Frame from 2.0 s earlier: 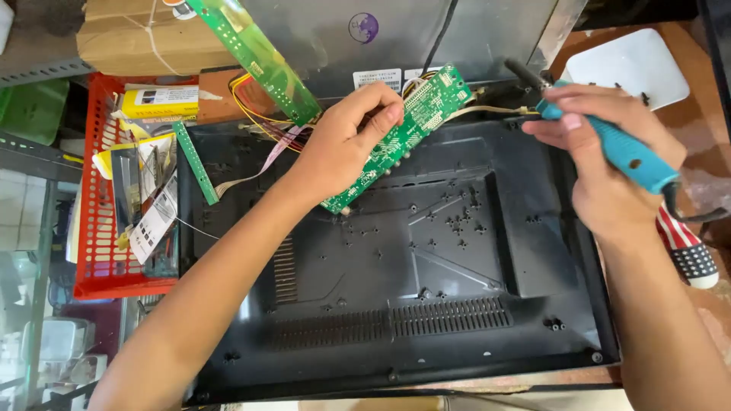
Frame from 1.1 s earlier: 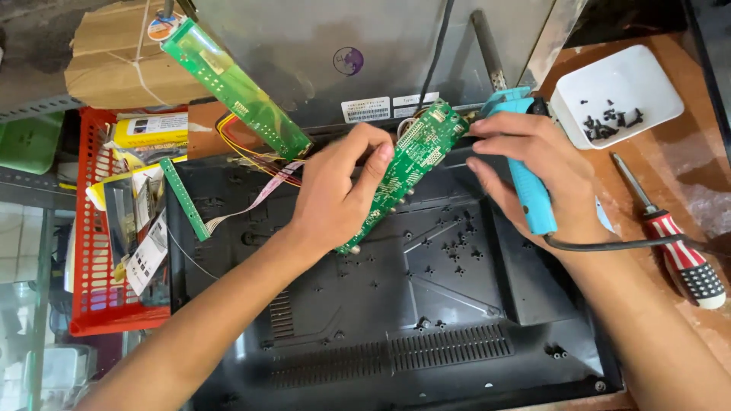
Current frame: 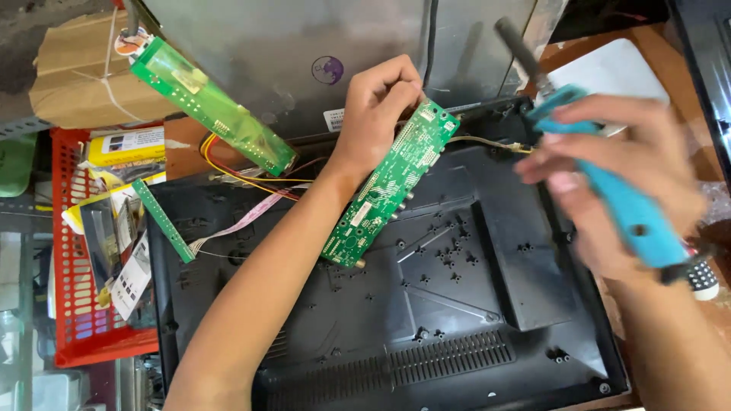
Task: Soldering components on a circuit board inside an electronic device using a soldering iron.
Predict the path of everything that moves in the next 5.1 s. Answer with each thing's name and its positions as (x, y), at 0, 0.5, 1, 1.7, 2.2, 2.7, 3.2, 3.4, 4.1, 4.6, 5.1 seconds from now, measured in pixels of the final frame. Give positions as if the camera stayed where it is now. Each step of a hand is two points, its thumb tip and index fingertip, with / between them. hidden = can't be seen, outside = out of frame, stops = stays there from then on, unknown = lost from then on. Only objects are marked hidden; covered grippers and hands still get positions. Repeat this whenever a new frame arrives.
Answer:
teal soldering iron: (594, 160) (608, 179) (574, 181) (588, 181) (591, 180) (577, 194) (583, 210) (597, 183) (597, 179) (597, 179) (582, 185)
green main circuit board with ports: (392, 183) (391, 173) (405, 160) (395, 164) (403, 165) (409, 164) (411, 155) (410, 156) (412, 156) (412, 164) (411, 167)
thin solder wire: (226, 256) (282, 223) (335, 192) (215, 215) (255, 224) (271, 214) (275, 209) (273, 211) stops
left hand: (419, 85)/(409, 112) (438, 82)/(426, 90) (435, 103)/(437, 96) (411, 99)/(412, 99) (436, 93)/(437, 91) (437, 103)/(436, 105) (443, 94)/(442, 94) (446, 90)/(458, 91) (451, 91)/(457, 90) (455, 97)/(457, 100) (428, 114)/(432, 113)
right hand: (562, 170)/(545, 141) (622, 203)/(592, 183) (589, 200)/(561, 187) (615, 208)/(582, 190) (596, 187)/(563, 180) (610, 220)/(572, 204) (574, 234)/(550, 223) (621, 205)/(606, 182) (611, 203)/(594, 185) (610, 207)/(575, 210) (587, 205)/(558, 209)

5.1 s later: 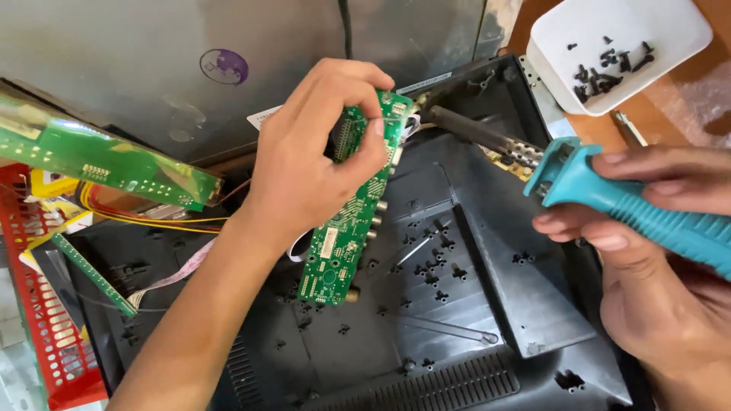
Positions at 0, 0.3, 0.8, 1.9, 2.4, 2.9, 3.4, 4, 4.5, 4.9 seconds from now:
teal soldering iron: (594, 187) (609, 209) (630, 209) (594, 204) (571, 201) (602, 195) (596, 197) (592, 199) (580, 197) (581, 196)
thin solder wire: (158, 311) (159, 300) (378, 120) stops
right hand: (602, 219)/(563, 217) (633, 256)/(624, 248) (681, 263)/(679, 248) (605, 250)/(629, 194) (577, 228)/(587, 178) (634, 225)/(632, 177) (619, 227)/(623, 188) (609, 231)/(618, 187) (595, 231)/(606, 181) (601, 230)/(610, 183)

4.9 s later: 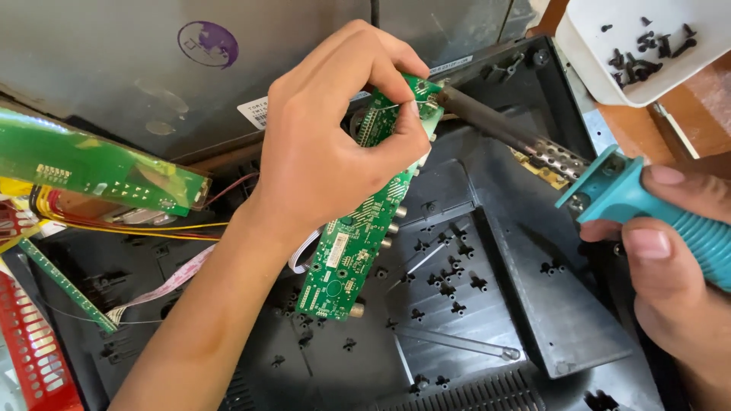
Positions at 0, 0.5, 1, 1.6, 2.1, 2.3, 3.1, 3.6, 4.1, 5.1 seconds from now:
teal soldering iron: (624, 195) (621, 196) (623, 195) (619, 211) (618, 207) (611, 208) (604, 215) (614, 217) stops
thin solder wire: (402, 104) (401, 104) (402, 103) (388, 105) (387, 101) (386, 103) (380, 105) (385, 107) (391, 108) (399, 111)
left hand: (400, 101)/(392, 113) (401, 102)/(390, 112) (402, 100)/(391, 111) (392, 108)/(387, 111) (391, 103)/(381, 106) (387, 110)/(379, 110) (386, 110)/(378, 111) (391, 107)/(384, 114) (393, 107)/(386, 114) (402, 105)/(398, 115)
right hand: (650, 234)/(656, 180) (641, 234)/(654, 180) (641, 234)/(655, 183) (635, 248)/(653, 186) (620, 242)/(646, 187) (620, 240)/(630, 192) (605, 246)/(622, 197) (618, 242)/(613, 229) (617, 246)/(627, 202) (622, 242)/(627, 202)

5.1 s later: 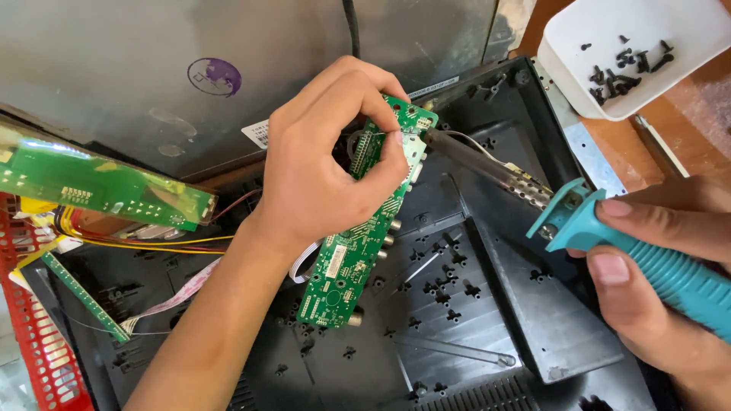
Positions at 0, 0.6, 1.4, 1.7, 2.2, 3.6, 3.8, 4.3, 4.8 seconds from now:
teal soldering iron: (594, 227) (591, 234) (601, 242) (600, 243) (601, 243) (573, 231) (569, 231) (568, 234) (561, 231)
thin solder wire: (386, 134) (386, 138) (389, 152) (393, 153) (396, 148) (157, 333) stops
left hand: (388, 128)/(385, 138) (389, 134)/(382, 142) (392, 154)/(382, 157) (395, 155)/(386, 157) (399, 135)/(399, 153) (369, 151)/(364, 162) (368, 149)/(366, 158) stops
right hand: (602, 250)/(607, 212) (595, 261)/(596, 215) (608, 266)/(612, 223) (607, 263)/(610, 220) (607, 266)/(612, 220) (575, 251)/(572, 211) (573, 255)/(567, 202) (569, 256)/(566, 207) (561, 250)/(562, 205)

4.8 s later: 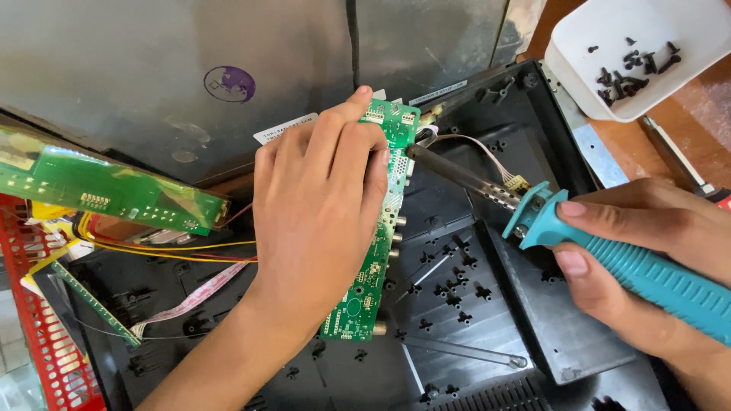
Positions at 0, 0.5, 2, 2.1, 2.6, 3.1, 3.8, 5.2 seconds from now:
teal soldering iron: (565, 229) (575, 241) (570, 239) (569, 239) (568, 243) (568, 247) stops
thin solder wire: (168, 337) (169, 336) (388, 160) (389, 160) (387, 162) (386, 165) (386, 167) (387, 173)
left hand: (375, 148)/(373, 156) (374, 145)/(372, 158) (376, 153)/(372, 164) (376, 152)/(373, 165) (373, 154)/(370, 166) (374, 157)/(370, 168) (374, 160)/(371, 169) (374, 164)/(370, 175)
right hand: (566, 249)/(566, 203) (578, 263)/(573, 214) (568, 263)/(565, 216) (568, 264)/(567, 215) (569, 268)/(561, 218) (567, 270)/(561, 221) (561, 270)/(560, 224) (555, 273)/(557, 230)

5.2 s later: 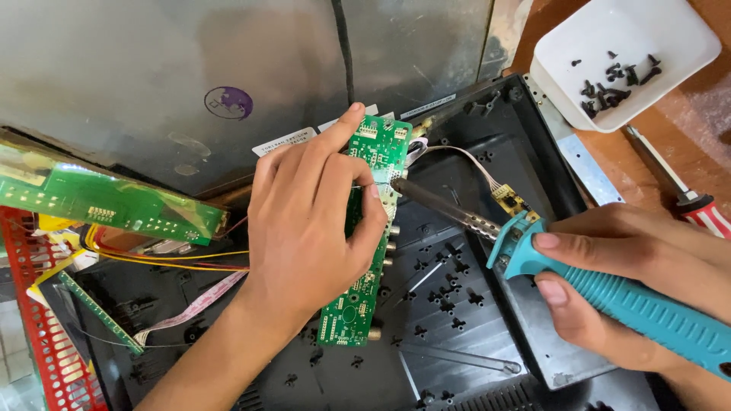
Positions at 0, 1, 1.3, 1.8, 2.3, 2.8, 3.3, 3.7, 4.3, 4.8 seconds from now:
teal soldering iron: (549, 257) (550, 261) (549, 261) (553, 264) (552, 265) (558, 258) (551, 257) (565, 254) (556, 250) (556, 250)
thin solder wire: (377, 184) (377, 190) (376, 189) (376, 192) (378, 196) (385, 170) (269, 274) (179, 346) (265, 262) (263, 260)
left hand: (365, 176)/(361, 186) (368, 184)/(364, 191) (366, 183)/(364, 191) (367, 187)/(362, 194) (370, 191)/(365, 194) (372, 164)/(367, 172) (380, 178)/(379, 187) (384, 178)/(379, 189) (378, 175)/(376, 187) (378, 178)/(374, 192)
right hand: (538, 279)/(539, 237) (539, 278)/(536, 240) (539, 280)/(536, 239) (542, 282)/(538, 243) (541, 283)/(538, 245) (553, 272)/(548, 239) (542, 265)/(537, 241) (565, 270)/(563, 232) (553, 267)/(551, 225) (550, 265)/(550, 228)

